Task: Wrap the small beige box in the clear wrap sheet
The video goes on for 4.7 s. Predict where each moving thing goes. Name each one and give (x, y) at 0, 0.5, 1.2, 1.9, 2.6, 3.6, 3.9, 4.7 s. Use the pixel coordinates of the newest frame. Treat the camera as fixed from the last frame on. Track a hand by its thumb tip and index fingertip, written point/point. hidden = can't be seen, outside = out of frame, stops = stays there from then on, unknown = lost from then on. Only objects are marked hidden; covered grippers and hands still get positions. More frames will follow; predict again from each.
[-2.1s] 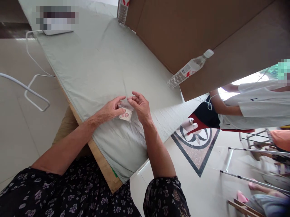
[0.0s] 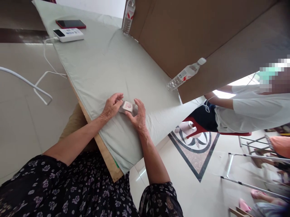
left hand: (121, 101)/(123, 95) (122, 101)/(124, 96) (122, 102)/(125, 97) (123, 102)/(125, 96) (123, 106)/(122, 91) (128, 106)/(125, 94) (127, 110)/(128, 93) (128, 103)/(130, 97)
right hand: (124, 112)/(132, 99) (123, 112)/(130, 99) (124, 112)/(128, 104) (124, 111)/(129, 103) (123, 108)/(127, 99) (133, 92)/(132, 95) (139, 83)/(138, 86) (126, 101)/(130, 103)

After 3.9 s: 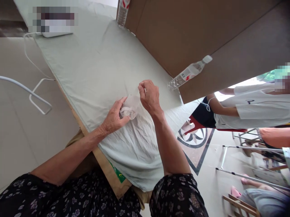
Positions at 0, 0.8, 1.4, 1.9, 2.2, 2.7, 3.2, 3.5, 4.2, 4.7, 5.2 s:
small beige box with red logo: (127, 112) (125, 118) (126, 117) (127, 115) (128, 111) (128, 112) (129, 114) (129, 114) (158, 112) stops
clear bubble wrap sheet: (130, 107) (126, 116) (132, 107) (132, 107) (131, 103) (137, 104) (131, 106) (128, 112) stops
left hand: (128, 116)/(128, 97) (128, 109)/(129, 101) (127, 108)/(122, 98) (116, 103)/(115, 104) (109, 100)/(109, 96) (133, 105)/(133, 103) (122, 110)/(121, 104) (121, 118)/(123, 107) (123, 126)/(123, 106) (123, 119)/(123, 102) (122, 128)/(121, 107)
right hand: (139, 86)/(138, 89) (126, 106)/(131, 108) (145, 102)/(142, 106) (147, 102)/(144, 105) (150, 101)/(149, 100) (139, 107)/(138, 99) (135, 123)/(132, 116) (136, 124)/(135, 120) (152, 114)/(158, 105) (130, 109)/(132, 101) (153, 111)/(161, 103)

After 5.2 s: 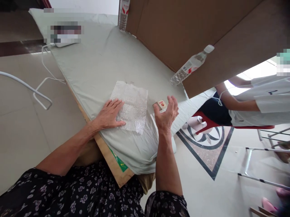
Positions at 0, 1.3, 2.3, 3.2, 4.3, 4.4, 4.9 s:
small beige box with red logo: (161, 106) (127, 107) (130, 108) (125, 108) hidden hidden hidden
clear bubble wrap sheet: (129, 107) (126, 105) (130, 98) (128, 98) (135, 98) (136, 98) (135, 102)
left hand: (124, 122)/(123, 103) (110, 125)/(116, 121) (128, 105)/(125, 105) (112, 103)/(110, 97) (122, 107)/(127, 105) (122, 109)/(128, 105) (125, 109)/(129, 107)
right hand: (153, 105)/(161, 97) (128, 131)/(126, 125) (134, 105)/(135, 108) (126, 110)/(123, 108) (132, 112)/(127, 111) (132, 112)/(127, 112) (147, 113)/(147, 109)

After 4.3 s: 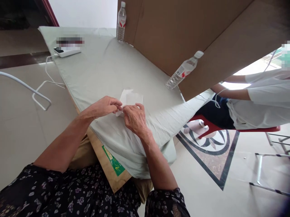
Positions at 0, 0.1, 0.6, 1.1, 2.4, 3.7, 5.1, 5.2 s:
clear bubble wrap sheet: (131, 101) (131, 101) (131, 105) (132, 103) (129, 101) (126, 113) (124, 110) (124, 110)
left hand: (118, 109)/(123, 108) (117, 111)/(124, 108) (121, 112)/(125, 110) (123, 111)/(127, 111) (126, 109)/(124, 108) (125, 111)/(125, 107) (125, 109)/(124, 98) (124, 109)/(124, 98)
right hand: (128, 114)/(123, 114) (128, 114)/(123, 114) (142, 115)/(143, 112) (133, 109)/(144, 102) (132, 105)/(130, 98) (125, 117)/(124, 110) (126, 107)/(126, 108) (126, 107)/(126, 108)

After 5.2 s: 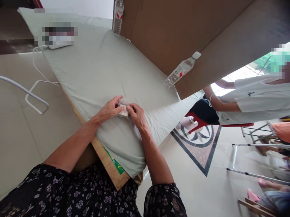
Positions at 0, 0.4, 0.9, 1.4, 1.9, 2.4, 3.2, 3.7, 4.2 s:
left hand: (124, 108)/(123, 97) (123, 108)/(123, 97) (122, 108)/(123, 97) (123, 108)/(124, 97) (123, 106)/(125, 99) (122, 107)/(123, 98) (117, 104)/(118, 95) (120, 107)/(121, 96) (122, 108)/(123, 97)
right hand: (126, 106)/(125, 107) (126, 105)/(125, 108) (126, 106)/(124, 108) (125, 101)/(124, 102) (124, 115)/(121, 109) (124, 115)/(124, 108) (129, 114)/(134, 104) (121, 119)/(129, 101) (122, 116)/(129, 102)

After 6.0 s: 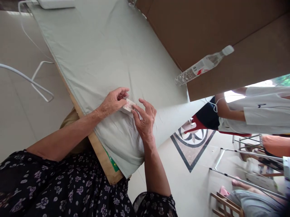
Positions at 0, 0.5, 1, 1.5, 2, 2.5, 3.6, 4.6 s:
small beige box with red logo: (129, 106) (128, 105) (131, 106) (125, 114) (125, 112) (128, 110) (132, 106) (167, 111)
clear bubble wrap sheet: (129, 106) (129, 105) (135, 102) (131, 107) (136, 102) (138, 101) (133, 104) (132, 99)
left hand: (125, 103)/(129, 91) (129, 107)/(131, 91) (129, 111)/(136, 89) (130, 105)/(134, 96) (128, 98)/(129, 90) (123, 95)/(122, 97) (124, 100)/(125, 100) (127, 110)/(131, 94)
right hand: (133, 109)/(131, 106) (136, 102)/(133, 104) (149, 87)/(147, 89) (159, 86)/(156, 88) (150, 100)/(147, 102) (154, 99)/(152, 99) (134, 124)/(131, 119) (161, 110)/(170, 102)

